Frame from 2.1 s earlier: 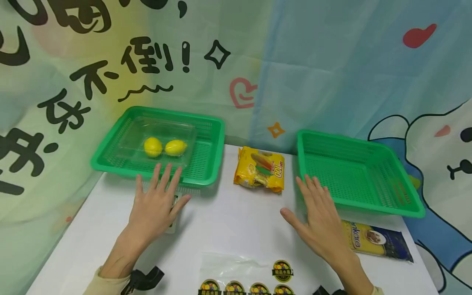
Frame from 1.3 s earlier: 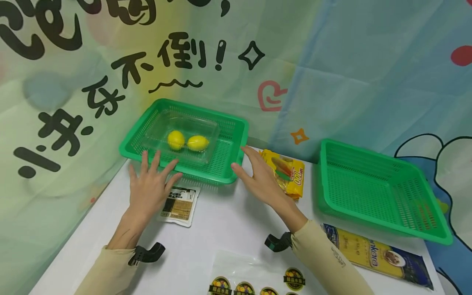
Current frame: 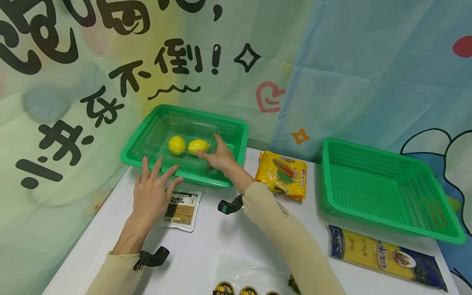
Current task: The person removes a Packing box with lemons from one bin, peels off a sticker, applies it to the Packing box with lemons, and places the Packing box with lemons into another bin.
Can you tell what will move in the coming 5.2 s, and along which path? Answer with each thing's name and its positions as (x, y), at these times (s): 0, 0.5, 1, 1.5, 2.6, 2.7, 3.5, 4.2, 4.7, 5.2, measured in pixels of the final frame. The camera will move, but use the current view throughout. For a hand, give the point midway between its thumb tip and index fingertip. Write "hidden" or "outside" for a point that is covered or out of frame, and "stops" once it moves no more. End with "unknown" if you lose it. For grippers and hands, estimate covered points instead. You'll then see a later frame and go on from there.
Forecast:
clear plastic box with lemons: (181, 141) (182, 141) (182, 143) (184, 142) (184, 142) (184, 141) (194, 140) (226, 150) (251, 160) (268, 180)
right hand: (213, 142) (215, 141) (214, 142) (217, 143) (219, 143) (220, 142) (234, 142) (273, 154) (299, 171) (318, 193)

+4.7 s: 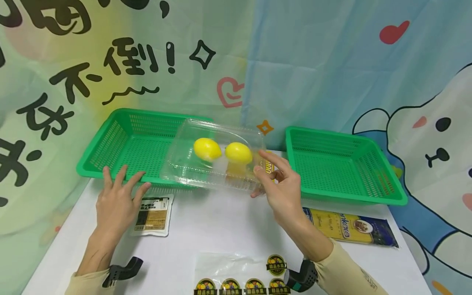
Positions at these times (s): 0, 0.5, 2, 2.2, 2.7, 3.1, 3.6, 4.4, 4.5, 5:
clear plastic box with lemons: (215, 155) (233, 173) (249, 210) stops
clear sticker sheet: (240, 275) (240, 275) (240, 275) (240, 275) (240, 275) (240, 275) (241, 274) (243, 286) stops
left hand: (155, 178) (155, 178) (156, 177) (156, 177) (160, 175) (256, 260) (273, 272) (272, 263) stops
right hand: (262, 160) (280, 179) (289, 216) (288, 215) (302, 220) (298, 248) (283, 254) (287, 258) (287, 258) (293, 258)

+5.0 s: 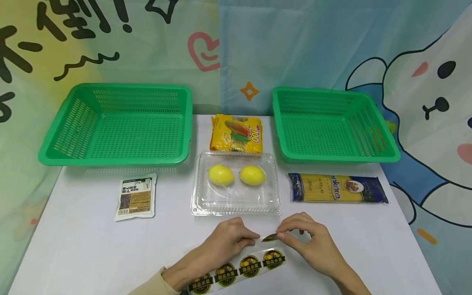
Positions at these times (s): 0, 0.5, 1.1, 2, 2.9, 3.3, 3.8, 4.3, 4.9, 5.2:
clear plastic box with lemons: (236, 183) (236, 183) (236, 183) (236, 183) (238, 184) (238, 184) (240, 183) (240, 182) (246, 169) (254, 152)
round black and gold sticker: (271, 238) (262, 201) (239, 177) (237, 180) (237, 181) (237, 180) (238, 179) (238, 178) (244, 165) (251, 146)
left hand: (263, 237) (265, 230) (238, 174) (236, 176) (218, 186) (225, 193) (229, 193) (227, 194) (231, 184) (239, 167)
right hand: (283, 231) (274, 192) (250, 169) (246, 172) (309, 154) (335, 159) stops

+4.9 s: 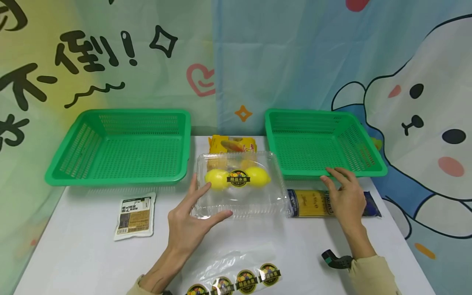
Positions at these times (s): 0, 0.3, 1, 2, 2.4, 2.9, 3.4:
clear plastic box with lemons: (240, 183) (248, 166) (278, 143) (313, 140) (317, 142) (314, 144) (315, 145)
round black and gold sticker: (238, 179) (244, 161) (275, 133) (313, 131) (316, 133) (314, 139) (317, 143)
left hand: (226, 197) (234, 180) (264, 150) (306, 141) (313, 141) (313, 146) (309, 164)

